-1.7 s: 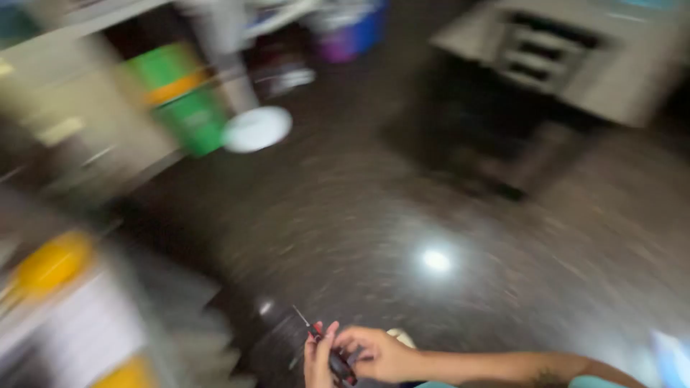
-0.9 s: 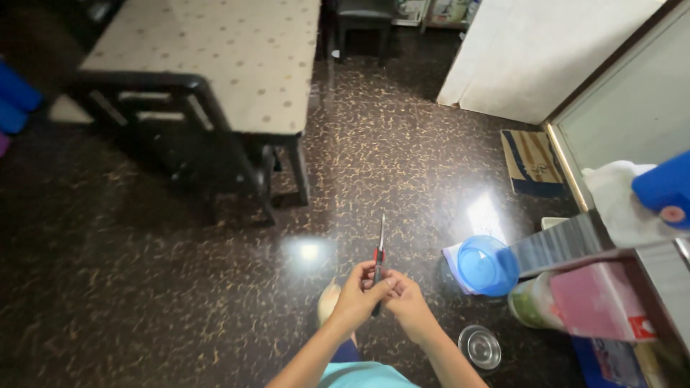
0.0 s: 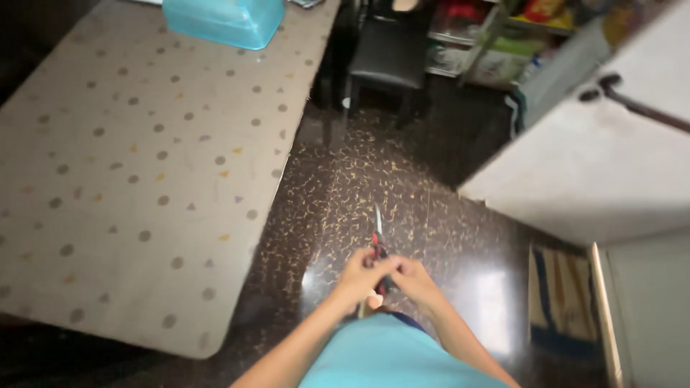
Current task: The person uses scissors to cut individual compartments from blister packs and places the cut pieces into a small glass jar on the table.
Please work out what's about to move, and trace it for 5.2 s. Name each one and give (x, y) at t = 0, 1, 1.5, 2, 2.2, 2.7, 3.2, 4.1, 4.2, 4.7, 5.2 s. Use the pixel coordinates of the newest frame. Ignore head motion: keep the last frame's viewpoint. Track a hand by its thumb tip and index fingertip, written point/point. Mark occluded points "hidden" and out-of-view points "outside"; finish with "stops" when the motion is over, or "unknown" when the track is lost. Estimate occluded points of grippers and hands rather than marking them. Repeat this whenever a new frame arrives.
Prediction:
red and black scissors: (379, 246) (241, 114) (209, 144) stops
white lid with green mark: hidden outside outside outside outside (255, 58) (241, 52) (221, 125) (226, 122) (233, 118) (237, 110)
clear plastic jar with green label: hidden outside outside (279, 1) (274, 15) (261, 56) (250, 46) (233, 86) (226, 84) (242, 84) (248, 82)
black jar lid: hidden outside outside outside outside (266, 36) (269, 41) stops
small glass jar: hidden outside outside outside outside (267, 43) stops
bunch of large foil pill packets: hidden hidden hidden hidden hidden hidden hidden (248, 104) (235, 105) (199, 71) (199, 71)
left hand: (393, 263)/(381, 258) (258, 92)/(234, 99) outside outside outside (269, 45)/(237, 37) (241, 28)/(218, 33) (229, 100)/(200, 102) (231, 95)/(203, 100) (238, 87)/(208, 96) (244, 82)/(218, 77)
right hand: (389, 274)/(378, 269) (326, 26)/(329, 17) outside outside outside (275, 41)/(253, 16) (261, 48)/(233, 21) (224, 66)/(233, 83) (213, 62)/(223, 84) (244, 67)/(233, 72) (285, 76)/(284, 69)

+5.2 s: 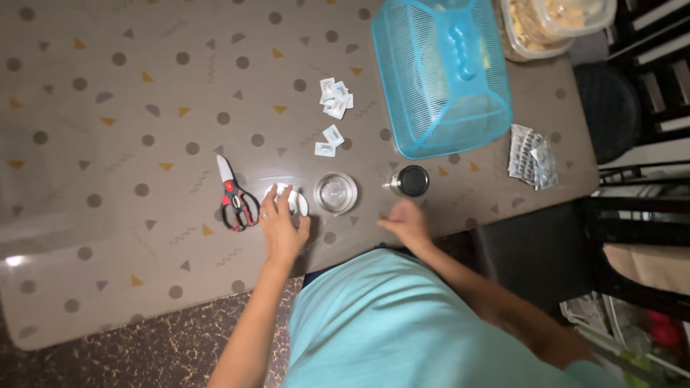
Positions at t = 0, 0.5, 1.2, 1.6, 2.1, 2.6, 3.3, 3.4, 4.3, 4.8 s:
black jar lid: (413, 180) (414, 193) (396, 189) (370, 215) (360, 223) (366, 225) (359, 223) stops
small glass jar: (404, 183) (414, 202) (402, 189) (395, 183) (390, 169) (394, 201) (394, 195) stops
silver blister pack: hidden hidden hidden hidden hidden hidden hidden hidden (538, 161) (343, 261)
left hand: (307, 216)/(290, 186) (434, 212)/(430, 177) (414, 187)/(389, 188) (389, 211)/(370, 208) (376, 221)/(358, 216) (374, 239)/(372, 214) (412, 246)/(414, 236) (432, 242)/(435, 233) (498, 176)/(497, 175) (347, 265)/(346, 259)
right hand: (379, 222)/(395, 207) (402, 209)/(415, 177) (402, 210)/(413, 181) (392, 190)/(398, 178) (390, 150)/(379, 176) (390, 218)/(398, 185) (476, 200)/(495, 184) (508, 190)/(532, 176) (552, 179)/(555, 177) (377, 254)/(370, 247)

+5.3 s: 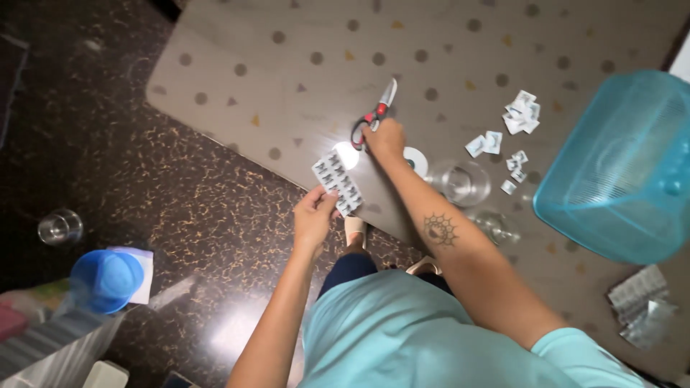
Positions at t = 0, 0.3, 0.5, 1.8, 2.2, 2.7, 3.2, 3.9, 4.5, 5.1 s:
red and black scissors: (378, 114) (373, 121) (404, 149) (484, 228) (473, 225) (478, 224) (473, 229) (462, 233) (424, 222) (442, 221)
silver blister pack: (336, 182) (339, 168) (368, 157) (465, 148) (453, 150) (458, 165) (453, 170) (437, 190) (403, 198) (400, 209)
left hand: (335, 194)/(338, 187) (332, 180)/(330, 173) (356, 171)/(354, 161) (455, 168)/(447, 152) (444, 168)/(434, 153) (451, 182)/(439, 165) (442, 171)/(446, 176) (431, 184)/(434, 197) (404, 198)/(409, 206) (401, 200)/(404, 205)
right hand: (364, 129)/(376, 131) (367, 126)/(371, 135) (408, 165)/(401, 164) (495, 251)/(470, 240) (471, 243)/(463, 241) (478, 240)/(465, 238) (468, 240)/(462, 243) (453, 237)/(447, 245) (422, 217)/(419, 236) (433, 225)/(431, 229)

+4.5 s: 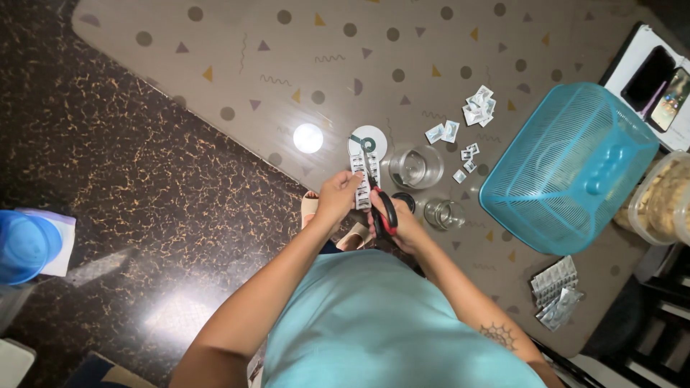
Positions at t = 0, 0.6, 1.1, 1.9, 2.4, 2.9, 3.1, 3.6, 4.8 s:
red and black scissors: (376, 199) (394, 201) (490, 224) (452, 263) (460, 256) stops
silver blister pack: (359, 175) (355, 186) (435, 232) (434, 213) (439, 220) stops
left hand: (359, 175)/(364, 183) (357, 177)/(359, 182) (439, 230)/(437, 229) (428, 215)/(425, 208) (433, 221)/(430, 216) (434, 221)/(431, 216) (433, 221)/(430, 215) (437, 220)/(435, 215) (446, 222)/(442, 217)
right hand: (375, 193)/(370, 213) (385, 204)/(383, 208) (461, 229)/(471, 225) (445, 269)/(440, 272) (459, 260)/(447, 267) (462, 260)/(448, 267) (460, 258)/(448, 268) stops

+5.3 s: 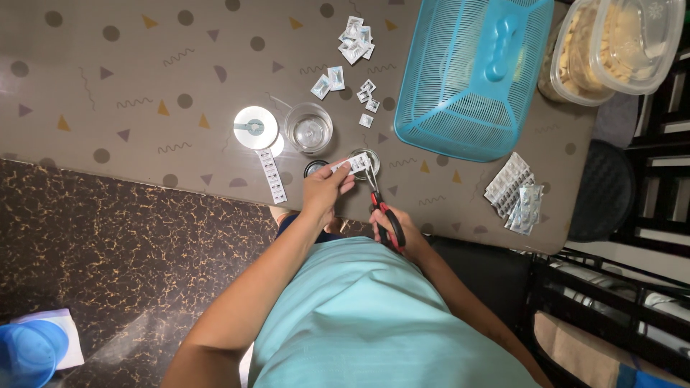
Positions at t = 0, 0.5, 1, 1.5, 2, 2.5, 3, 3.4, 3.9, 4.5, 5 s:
red and black scissors: (378, 206) (378, 203) (376, 199) (379, 198) (385, 206) (379, 204) (378, 202) (380, 198) (386, 197) (351, 197) (362, 204)
narrow blister strip: (272, 176) (272, 176) (272, 176) (272, 176) (272, 176) (272, 176) (272, 176) (272, 176) (272, 176) (267, 172) (300, 180)
left hand: (345, 165)/(348, 162) (346, 162)/(349, 162) (352, 165)/(356, 167) (352, 166)/(355, 165) (351, 164)/(352, 160) (356, 172)/(356, 166) (354, 172)/(354, 167) (356, 167)/(353, 164) (341, 177)/(340, 173) (276, 183)/(258, 178) (298, 188)/(295, 182)
right hand: (376, 213)/(372, 222) (375, 211)/(371, 219) (373, 204)/(370, 216) (375, 205)/(375, 217) (383, 216)/(378, 225) (377, 211)/(373, 222) (376, 208)/(374, 221) (377, 207)/(374, 218) (381, 203)/(378, 216) (344, 205)/(347, 214) (359, 214)/(360, 220)

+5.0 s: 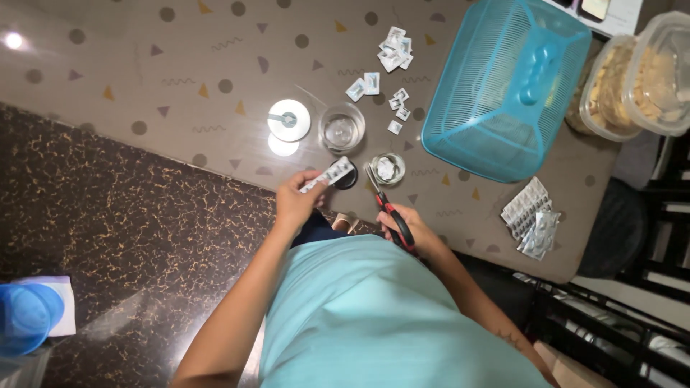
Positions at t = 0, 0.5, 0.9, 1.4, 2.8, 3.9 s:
red and black scissors: (385, 206) (403, 206) (404, 203) (408, 202) (419, 186) (404, 200)
narrow blister strip: (327, 176) (371, 172) (373, 172) (382, 162) (369, 170) (371, 172)
left hand: (325, 182)/(322, 177) (373, 177)/(373, 170) (374, 177)/(375, 169) (367, 176)/(381, 166) (357, 175)/(358, 168) (363, 175)/(364, 169)
right hand: (381, 215)/(380, 221) (399, 214)/(394, 221) (400, 212)/(394, 218) (402, 211)/(397, 215) (410, 194)/(405, 196) (398, 207)/(397, 219)

